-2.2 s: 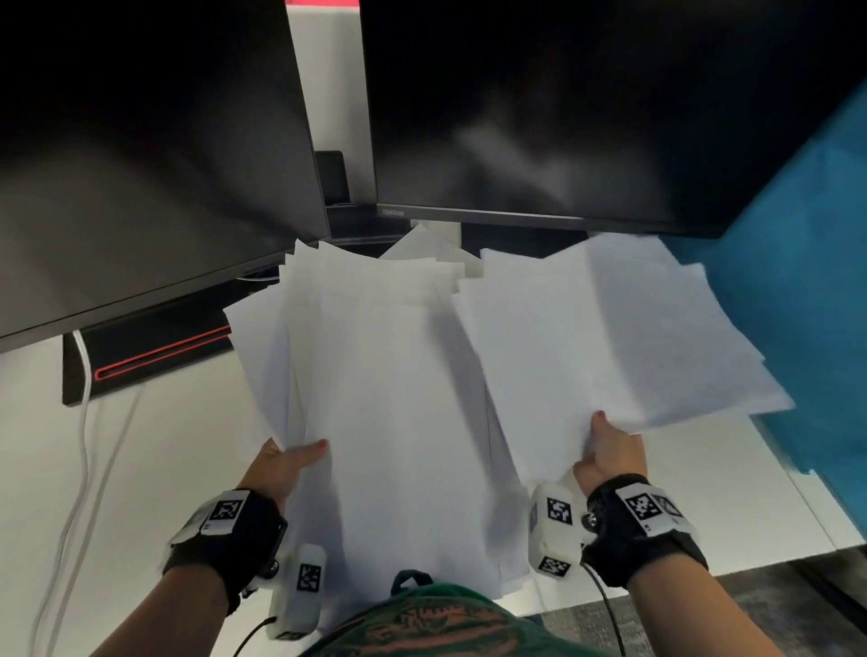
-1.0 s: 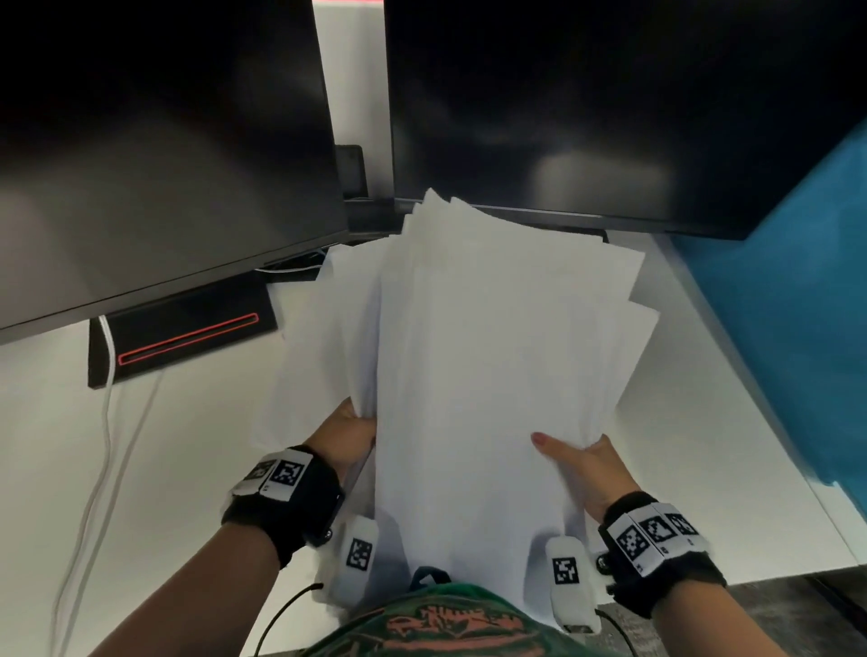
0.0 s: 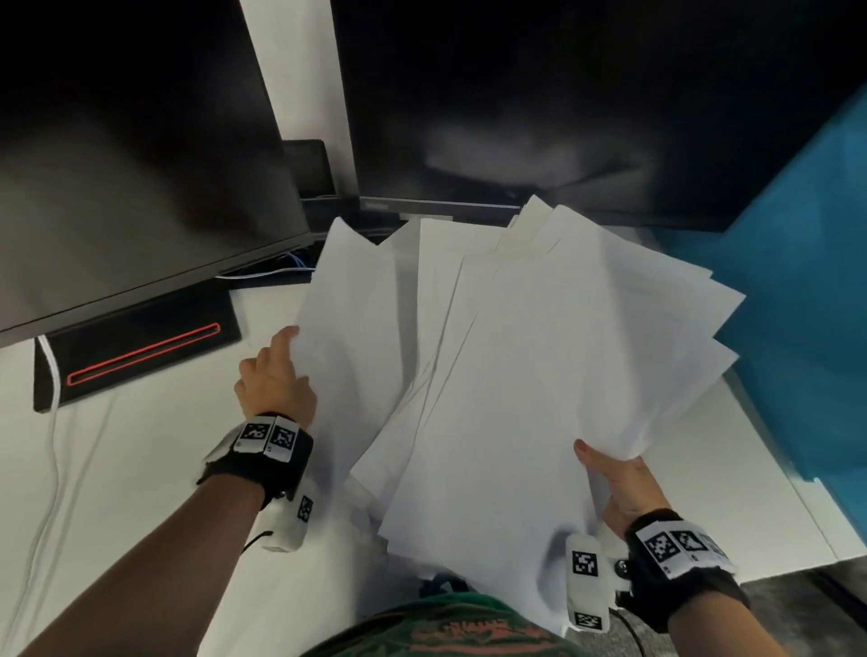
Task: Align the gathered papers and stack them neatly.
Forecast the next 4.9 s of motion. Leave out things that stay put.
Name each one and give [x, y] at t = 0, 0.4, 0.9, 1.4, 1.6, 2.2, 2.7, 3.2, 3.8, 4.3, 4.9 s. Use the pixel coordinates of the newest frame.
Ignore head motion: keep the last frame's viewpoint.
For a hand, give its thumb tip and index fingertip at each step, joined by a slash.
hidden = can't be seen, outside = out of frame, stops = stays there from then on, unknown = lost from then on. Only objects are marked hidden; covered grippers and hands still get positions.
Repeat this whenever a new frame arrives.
stack of white paper sheets: [522, 393] [507, 399] [513, 409] [497, 401] [483, 394] [440, 407] [416, 215] [412, 224] [372, 235] [322, 288] [328, 302]
left hand: [301, 382]/[292, 331] [353, 358]/[306, 294] [384, 381]/[359, 365] [378, 405]/[381, 401] [377, 429]/[375, 419] [314, 430]/[359, 443] [314, 352]/[306, 317] [297, 348]/[286, 337] [278, 368]/[239, 320] [178, 427]/[182, 304] [214, 405]/[191, 308]
right hand: [575, 445]/[573, 432] [566, 446]/[567, 438] [561, 438]/[571, 443] [565, 438]/[567, 442] [560, 449]/[549, 444] [490, 458]/[507, 425] [511, 334]/[574, 275] [487, 349]/[496, 330] [474, 343]/[506, 287] [443, 350]/[485, 247] [433, 340]/[469, 274]

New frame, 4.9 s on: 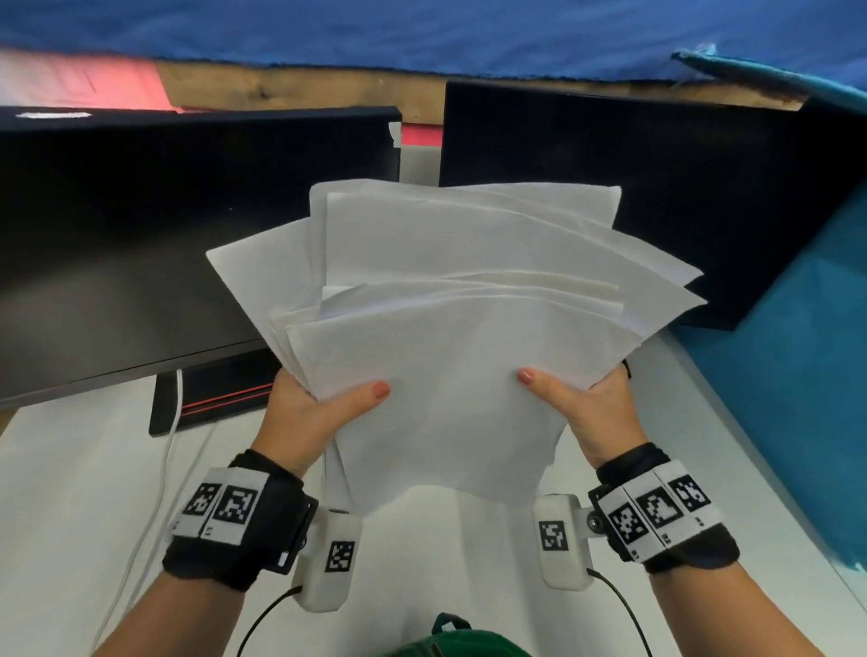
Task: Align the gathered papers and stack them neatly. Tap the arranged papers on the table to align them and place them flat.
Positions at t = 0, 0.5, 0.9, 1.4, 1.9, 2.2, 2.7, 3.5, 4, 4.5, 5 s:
stack of white paper sheets: [454, 339] [464, 342] [467, 343] [474, 356] [477, 357] [481, 352] [474, 367] [473, 376] [472, 379] [472, 386] [498, 376]
left hand: [387, 393]/[367, 335] [384, 362]/[366, 281] [403, 370]/[389, 314] [410, 384]/[386, 336] [401, 343]/[340, 273] [397, 318]/[321, 213] [394, 317]/[358, 253] [388, 327]/[372, 261] [393, 351]/[313, 259] [413, 399]/[405, 353] [443, 381]/[431, 352]
right hand: [519, 373]/[543, 331] [546, 347]/[562, 284] [530, 360]/[558, 298] [533, 390]/[551, 348] [569, 323]/[711, 248] [548, 313]/[608, 231] [554, 320]/[588, 256] [559, 338]/[580, 280] [539, 371]/[602, 293] [523, 406]/[541, 367] [550, 383]/[581, 343]

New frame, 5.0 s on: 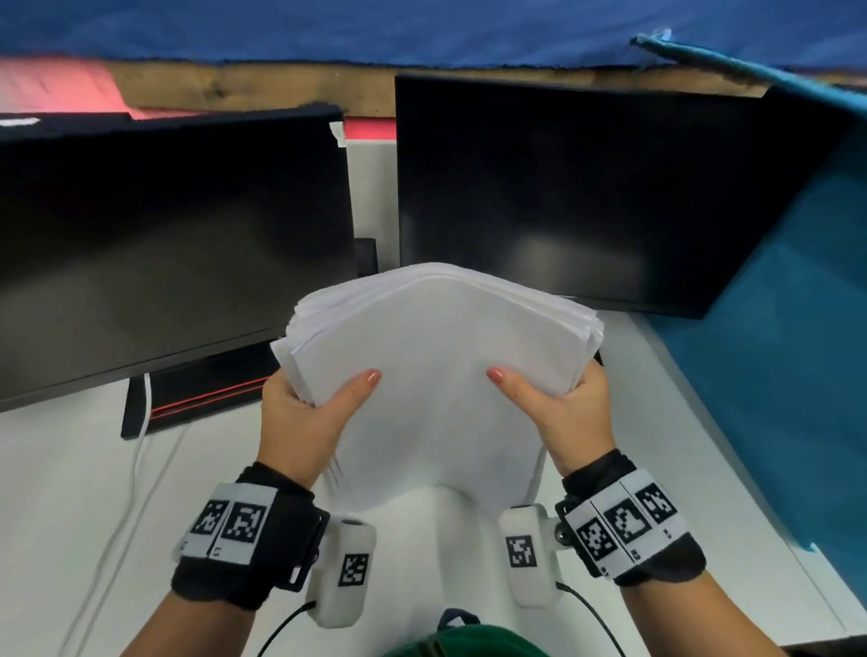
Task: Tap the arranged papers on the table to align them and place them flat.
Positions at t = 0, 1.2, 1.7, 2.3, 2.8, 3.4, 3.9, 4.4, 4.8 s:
stack of white paper sheets: [438, 377] [457, 370] [450, 367] [443, 369] [451, 362] [452, 367] [451, 372] [433, 372] [425, 326]
left hand: [384, 383]/[367, 355] [338, 292]/[314, 269] [309, 274]/[334, 287] [303, 278]/[320, 279] [374, 333]/[323, 260] [387, 365]/[380, 329] [385, 385]/[372, 351] [377, 373]/[375, 383] [365, 376]/[362, 346]
right hand: [491, 381]/[520, 342] [584, 280]/[580, 261] [580, 286]/[564, 281] [580, 286]/[558, 294] [539, 304]/[553, 279] [510, 366]/[525, 331] [505, 374]/[529, 331] [510, 377]/[545, 330] [543, 402]/[526, 379]

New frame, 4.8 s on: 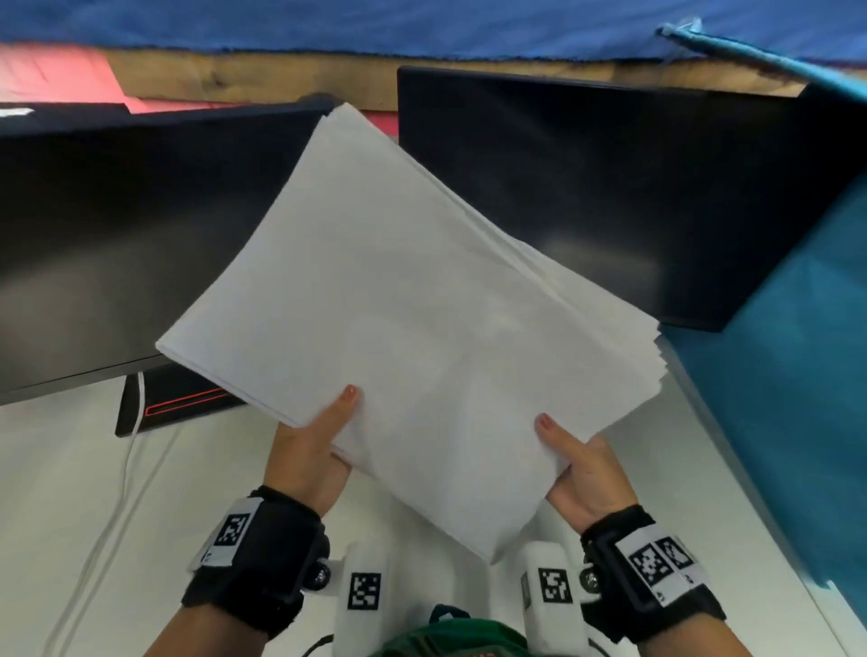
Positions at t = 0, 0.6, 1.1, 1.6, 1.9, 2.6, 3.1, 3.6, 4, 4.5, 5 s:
stack of white paper sheets: [420, 339] [422, 448] [423, 419] [413, 427] [415, 428] [417, 427] [417, 424] [417, 425] [429, 417] [409, 429] [386, 449]
left hand: [354, 390]/[352, 359] [317, 442]/[310, 414] [309, 430]/[310, 413] [262, 371]/[256, 359] [273, 370]/[253, 359] [269, 371]/[258, 364] [270, 371]/[257, 359] [271, 366]/[263, 359] [317, 417]/[309, 371] [297, 427]/[290, 399] [221, 413]/[218, 381]
right hand: [541, 427]/[527, 395] [532, 452]/[535, 426] [518, 448]/[532, 422] [576, 370]/[579, 366] [572, 373]/[578, 375] [576, 362]/[571, 377] [575, 372]/[572, 374] [574, 375]/[568, 380] [525, 423]/[560, 367] [510, 443]/[519, 419] [542, 419]/[543, 404]

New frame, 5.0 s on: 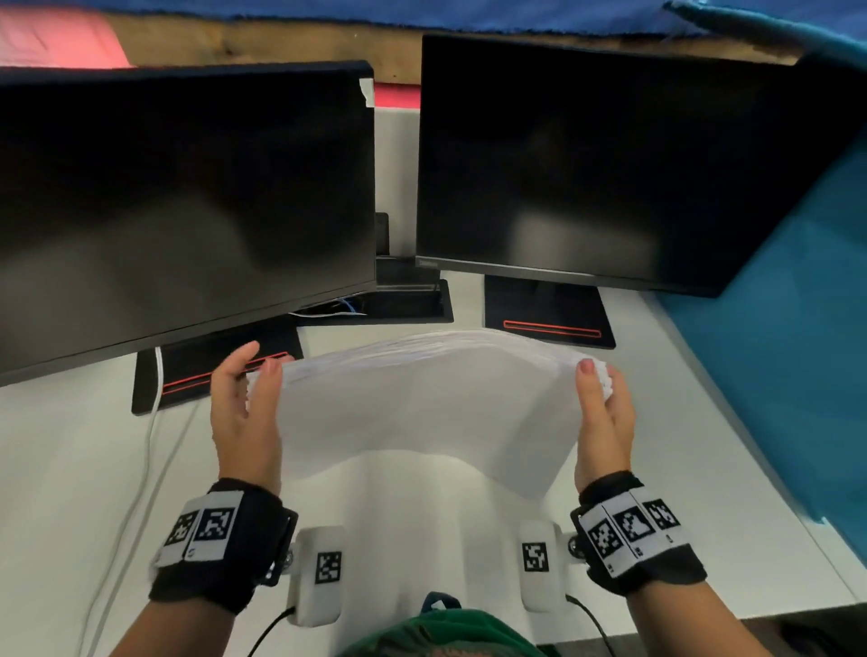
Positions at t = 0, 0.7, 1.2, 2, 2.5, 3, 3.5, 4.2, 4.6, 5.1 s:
stack of white paper sheets: [431, 400] [442, 389] [436, 390] [404, 368] [441, 319] [432, 360] [429, 346] [423, 349] [418, 356] [420, 356]
left hand: [273, 366]/[261, 339] [323, 367]/[299, 332] [324, 401]/[312, 375] [316, 405]/[309, 386] [345, 370]/[338, 322] [370, 356]/[361, 337] [371, 333]/[311, 233] [345, 335]/[336, 291] [329, 328]/[261, 243] [311, 285]/[312, 233]
right hand: [580, 364]/[572, 357] [563, 363]/[570, 353] [531, 411]/[546, 390] [518, 370]/[554, 353] [523, 351]/[512, 311] [488, 379]/[491, 360] [493, 309]/[560, 220] [486, 347]/[504, 312] [507, 335]/[573, 262] [526, 303]/[528, 258]

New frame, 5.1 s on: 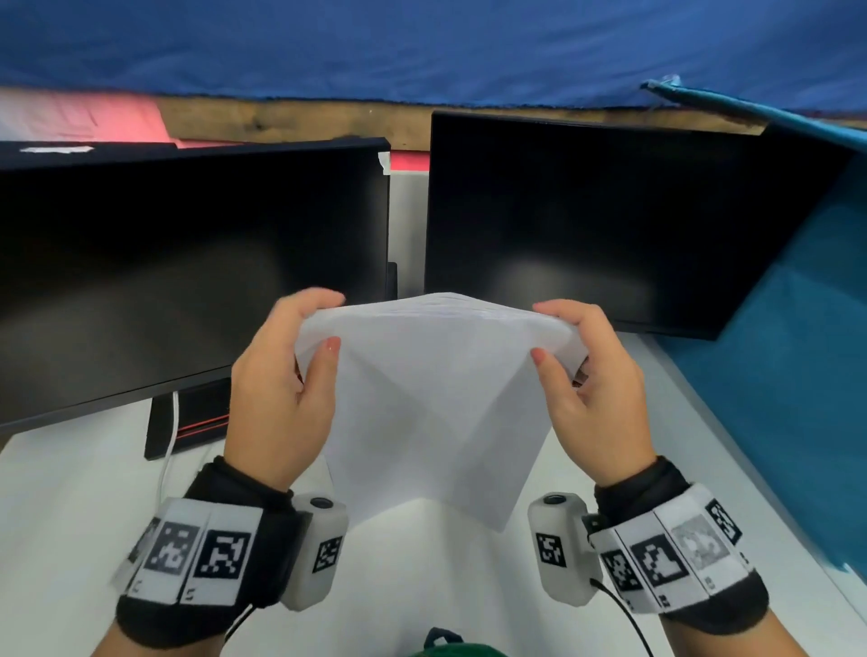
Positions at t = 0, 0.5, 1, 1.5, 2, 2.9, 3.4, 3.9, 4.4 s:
stack of white paper sheets: [436, 400] [435, 398] [432, 400] [430, 399] [429, 399] [431, 397] [436, 394] [430, 490] [430, 497]
left hand: [337, 335]/[340, 288] [367, 406]/[367, 354] [378, 405]/[371, 369] [347, 354]/[309, 289] [344, 350]/[301, 297] [369, 405]/[364, 370] [365, 430]/[372, 422] [382, 473]/[369, 469] [381, 477]/[355, 473]
right hand: [534, 349]/[534, 308] [502, 385]/[504, 355] [482, 412]/[487, 385] [485, 408]/[495, 375] [487, 409]/[497, 379] [484, 407]/[491, 381] [484, 443]/[484, 428] [476, 495]/[485, 480] [476, 484]/[508, 466]

